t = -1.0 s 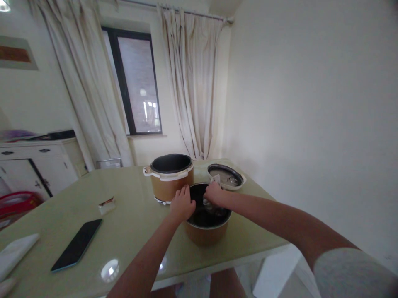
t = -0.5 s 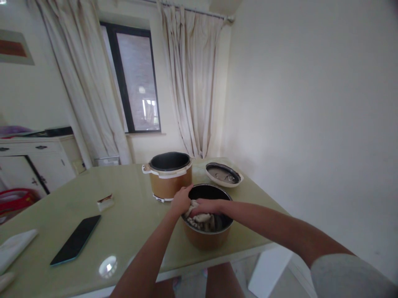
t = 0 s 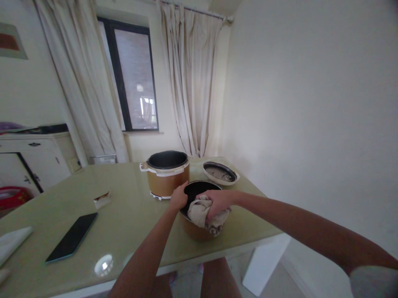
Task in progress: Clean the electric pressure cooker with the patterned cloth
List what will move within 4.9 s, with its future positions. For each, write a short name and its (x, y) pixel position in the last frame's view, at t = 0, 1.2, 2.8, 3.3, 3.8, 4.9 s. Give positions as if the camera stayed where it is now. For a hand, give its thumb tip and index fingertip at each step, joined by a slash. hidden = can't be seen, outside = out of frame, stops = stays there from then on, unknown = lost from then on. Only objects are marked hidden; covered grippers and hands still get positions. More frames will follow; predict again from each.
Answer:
patterned cloth: (204, 214) hidden (198, 202) (206, 221) (198, 191) (201, 217)
left hand: (183, 194)/(187, 181) (186, 189)/(192, 183) (187, 179)/(193, 185) (189, 189)/(193, 183) (190, 185)/(193, 186) (185, 190)/(191, 182)

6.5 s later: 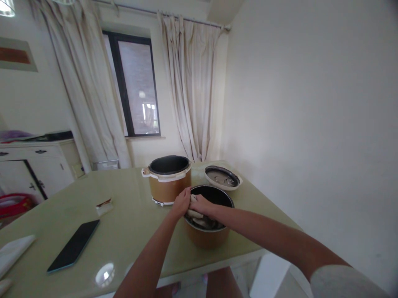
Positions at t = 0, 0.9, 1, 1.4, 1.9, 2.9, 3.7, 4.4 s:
patterned cloth: (198, 215) (188, 212) (187, 215) (196, 215) (193, 220) hidden (198, 219) (198, 215)
copper-colored inner pot with black lining: (208, 217) (193, 217) stops
left hand: (188, 189)/(192, 188) (173, 197)/(179, 187) (173, 198)/(179, 187) (173, 197)/(179, 187) (173, 200)/(179, 188) (174, 196)/(178, 191) stops
right hand: (188, 207)/(187, 205) (188, 210)/(185, 204) (185, 218)/(180, 211) (201, 218)/(195, 217) (186, 223)/(179, 222) unknown

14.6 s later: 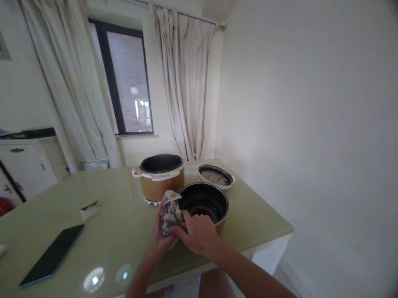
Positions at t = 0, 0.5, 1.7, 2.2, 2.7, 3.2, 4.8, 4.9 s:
patterned cloth: (170, 215) (172, 223) (186, 256) (223, 239) (206, 240) (210, 238) (213, 203) (213, 206)
copper-colored inner pot with black lining: (203, 210) (200, 209) (196, 210) (196, 210) (190, 209) (192, 211) (186, 225) (186, 226)
left hand: (176, 231)/(163, 207) (176, 223)/(170, 210) (197, 282)/(188, 252) (188, 224)/(192, 220) (205, 212)/(201, 220) (205, 221)/(194, 233) (192, 262)/(178, 255) (193, 259)/(179, 254)
right hand: (171, 229)/(184, 219) (181, 226)/(185, 221) (182, 288)/(198, 251) (224, 239)/(232, 234) (199, 245)/(205, 231) (216, 232)/(217, 221) (206, 198)/(204, 197) unknown

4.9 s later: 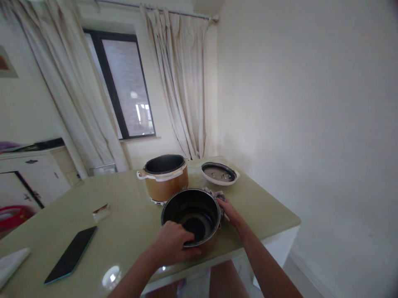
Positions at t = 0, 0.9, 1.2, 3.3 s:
patterned cloth: (217, 201) (218, 231) (217, 221) (178, 240)
copper-colored inner pot with black lining: (192, 222) (194, 207) (193, 207) (198, 200)
left hand: (199, 252)/(187, 248) (220, 210)/(213, 218) (190, 208)/(182, 217) (183, 233)/(180, 230)

